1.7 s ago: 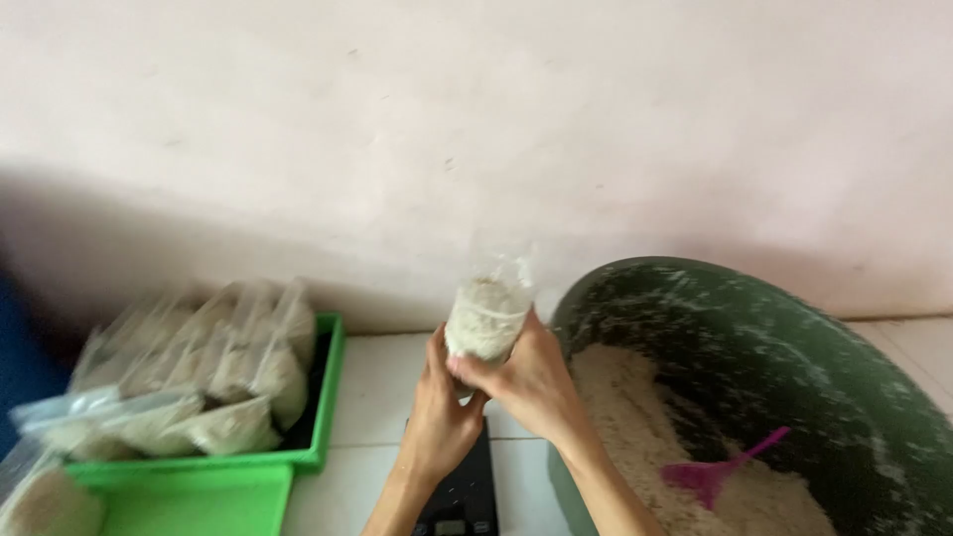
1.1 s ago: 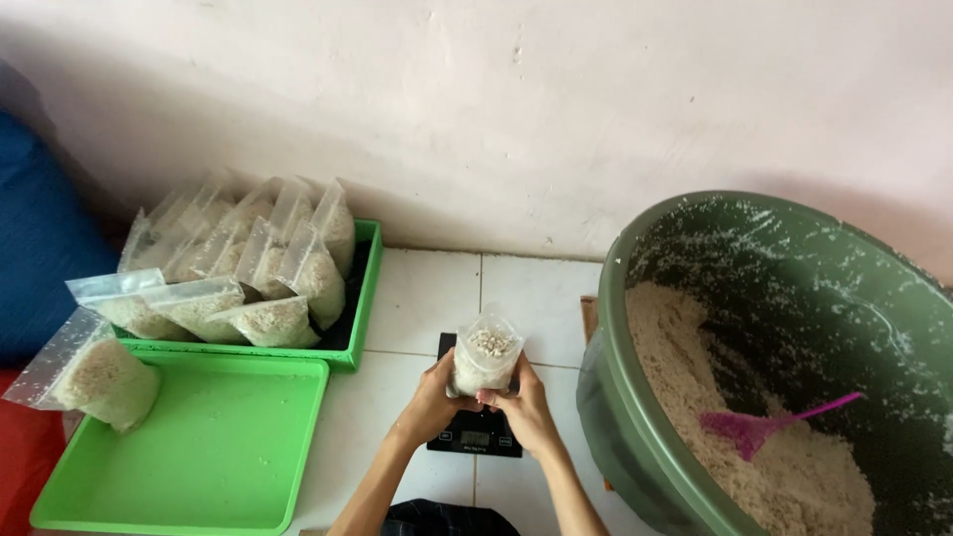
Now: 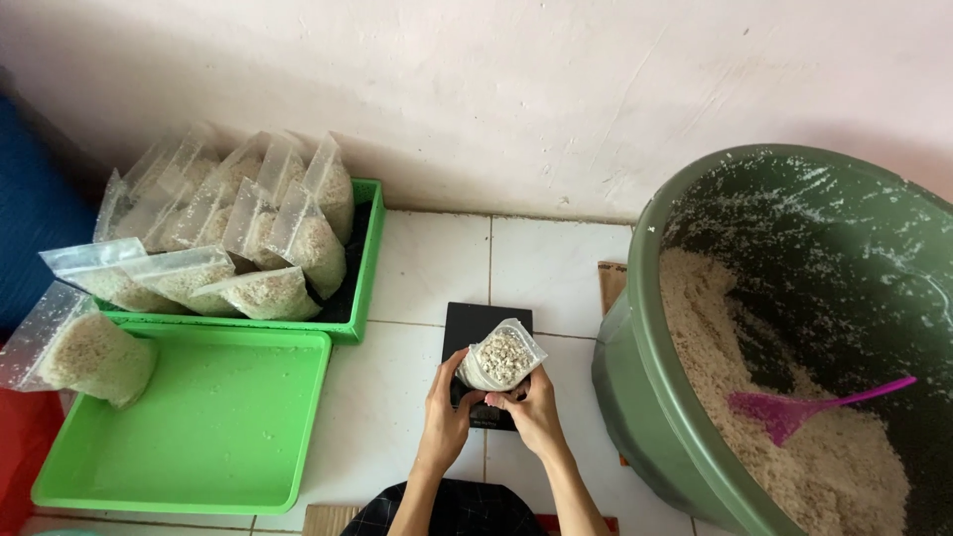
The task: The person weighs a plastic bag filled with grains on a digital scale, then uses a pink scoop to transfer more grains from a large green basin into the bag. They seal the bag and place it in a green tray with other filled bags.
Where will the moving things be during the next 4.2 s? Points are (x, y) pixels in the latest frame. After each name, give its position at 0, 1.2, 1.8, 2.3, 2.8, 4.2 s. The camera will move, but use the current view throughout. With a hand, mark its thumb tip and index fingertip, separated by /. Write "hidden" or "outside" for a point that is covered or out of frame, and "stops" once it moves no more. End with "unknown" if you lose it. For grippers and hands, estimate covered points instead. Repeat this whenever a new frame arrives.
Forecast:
left hand: (476, 389)/(468, 351) (472, 376)/(434, 355) (473, 377)/(462, 362) (470, 378)/(456, 369) (475, 377)/(459, 371) (450, 369)/(451, 355)
right hand: (483, 395)/(506, 356) (484, 374)/(501, 361) (487, 372)/(506, 356) (485, 374)/(501, 363) (492, 369)/(511, 355) (504, 396)/(517, 341)

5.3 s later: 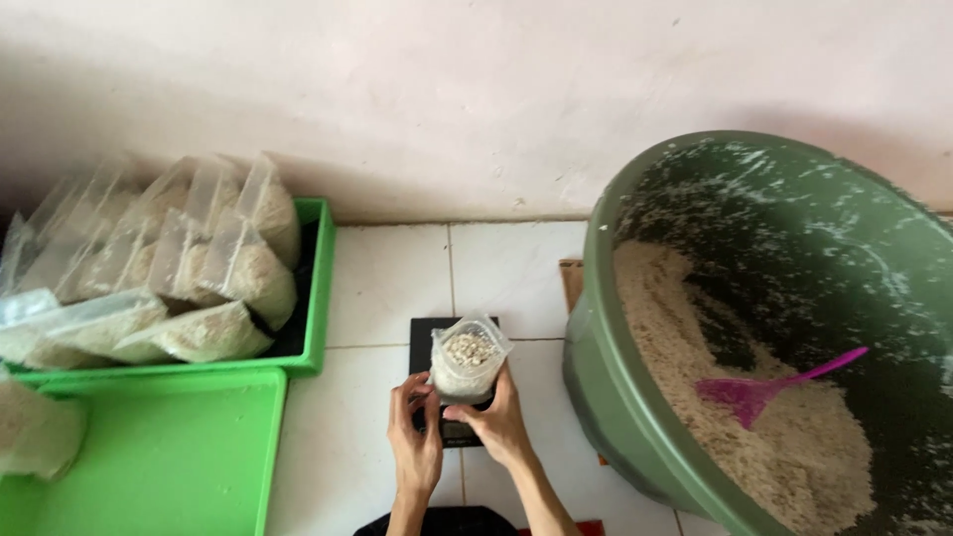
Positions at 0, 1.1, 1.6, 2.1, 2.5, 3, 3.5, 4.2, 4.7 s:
left hand: (430, 394)/(428, 377) (408, 396)/(408, 383) (384, 404)/(394, 389) (388, 401)/(415, 391) (398, 398)/(427, 397) (398, 398)/(426, 399) (394, 401)/(423, 397) (453, 358)/(466, 379) (880, 184)/(781, 183)
right hand: (444, 411)/(475, 349) (442, 402)/(466, 361) (445, 390)/(472, 363) (440, 389)/(469, 361) (447, 405)/(464, 348) (494, 380)/(499, 324) (512, 389)/(514, 324) (732, 319)/(808, 345) (779, 235)/(783, 176)

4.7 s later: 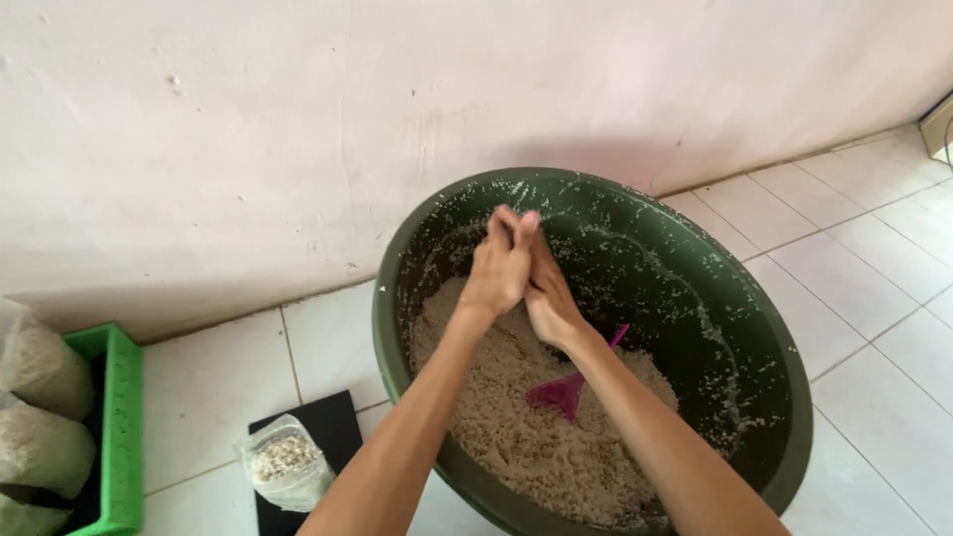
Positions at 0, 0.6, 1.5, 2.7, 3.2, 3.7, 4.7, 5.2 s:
left hand: (551, 211)/(513, 215) (572, 228)/(554, 186) (565, 262)/(559, 215) (545, 334)/(544, 314) (552, 338)/(543, 334) (548, 277)/(581, 218) (548, 304)/(530, 305) (557, 287)/(539, 283)
right hand: (513, 261)/(500, 213) (595, 212)/(558, 193) (639, 210)/(618, 181) (511, 298)/(509, 263) (535, 270)/(533, 237) (592, 239)/(586, 223) (591, 265)/(572, 234) (572, 262)/(580, 272)

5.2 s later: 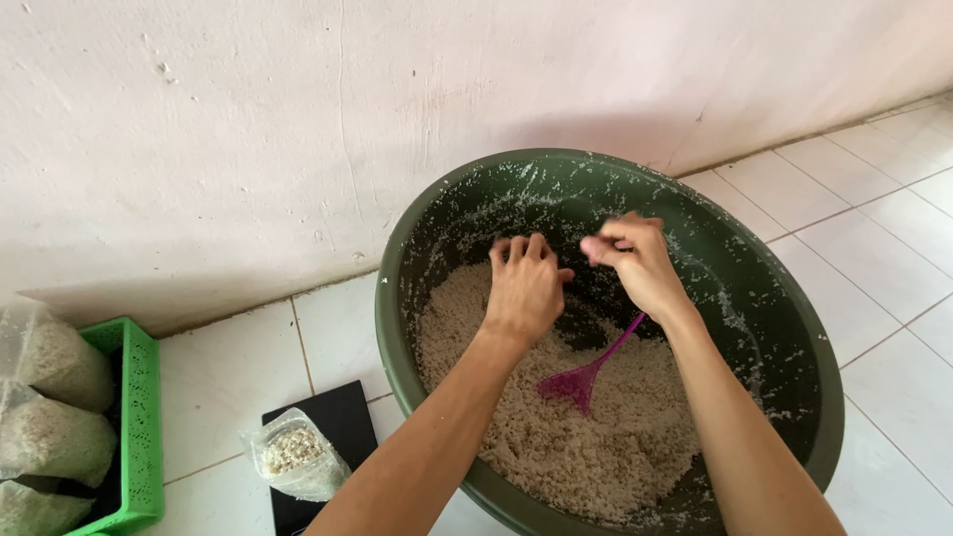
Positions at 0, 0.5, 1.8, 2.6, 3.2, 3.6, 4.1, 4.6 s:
clear plastic bag filled with grains: (298, 456) (298, 456) (294, 476) (296, 480) (302, 478) (305, 479) (301, 486) (309, 483)
left hand: (567, 276)/(549, 272) (587, 288)/(580, 281) (258, 486)/(245, 479) (249, 483)/(240, 501) (273, 481)/(261, 478) (259, 483)/(253, 474) (285, 503)/(265, 450) (271, 475)/(278, 470)
right hand: (582, 249)/(591, 259) (585, 268)/(573, 231) (325, 454)/(331, 440) (336, 436)/(333, 444) (334, 448)/(330, 434) (341, 443)/(338, 435) (327, 443)/(334, 440) (321, 471)/(324, 455)

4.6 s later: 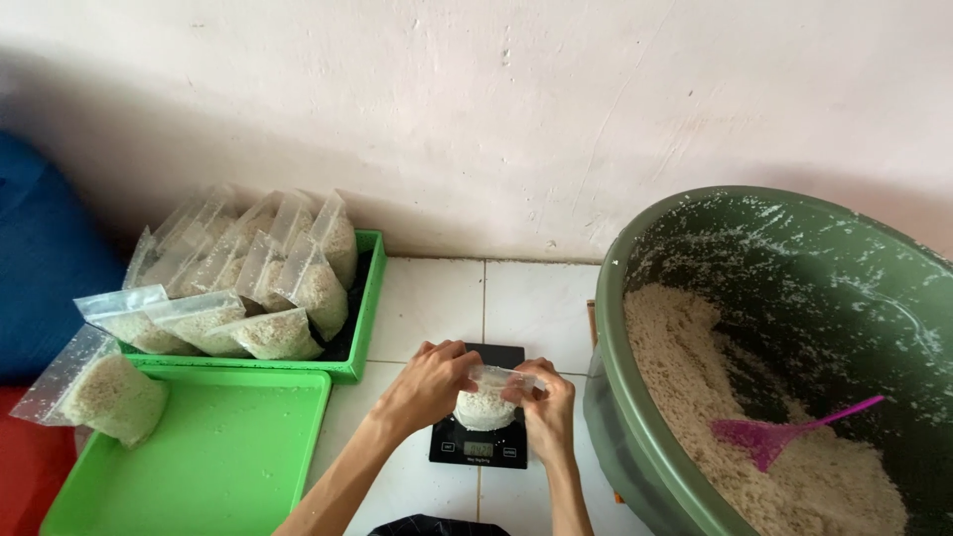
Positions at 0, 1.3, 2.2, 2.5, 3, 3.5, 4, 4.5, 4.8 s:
left hand: (463, 378)/(471, 376) (464, 380)/(477, 379) (469, 381)/(467, 377) (484, 384)/(479, 379) (506, 391)/(491, 381) (481, 402)/(470, 383) (466, 386)/(456, 381) (459, 398)/(443, 386) (457, 395)/(462, 353)
right hand: (500, 393)/(508, 382) (500, 390)/(506, 378) (509, 387)/(515, 381) (510, 389)/(513, 383) (524, 384)/(522, 386) (522, 383)/(521, 384) (523, 375)/(521, 382) (522, 376)/(521, 379) (547, 379)/(560, 370)

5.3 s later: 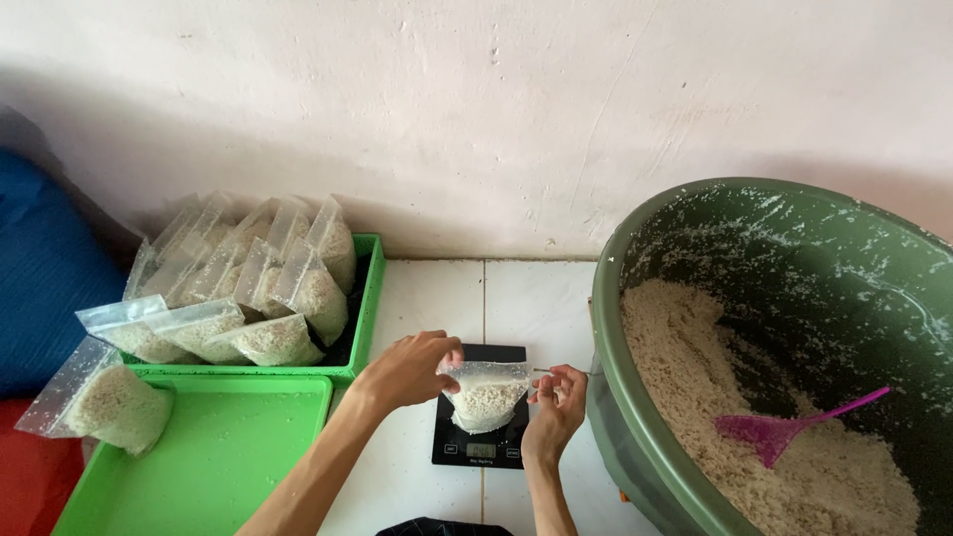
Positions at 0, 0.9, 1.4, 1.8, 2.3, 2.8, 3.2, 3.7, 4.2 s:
clear plastic bag filled with grains: (485, 398) (330, 403) (178, 405) (156, 410) (145, 404) (150, 407) stops
left hand: (456, 390)/(457, 368) (288, 382)/(304, 383) (119, 409)/(142, 393) (167, 417)/(48, 429) (197, 415)/(119, 439) (202, 429)/(128, 442) outside/(100, 535) outside outside
right hand: (547, 376)/(550, 373) (527, 390)/(531, 380) (525, 384)/(527, 389) (525, 380)/(525, 388) (518, 379)/(524, 387) (513, 384)/(516, 384) (508, 386)/(512, 384) (499, 392)/(500, 388) (496, 395)/(498, 388)

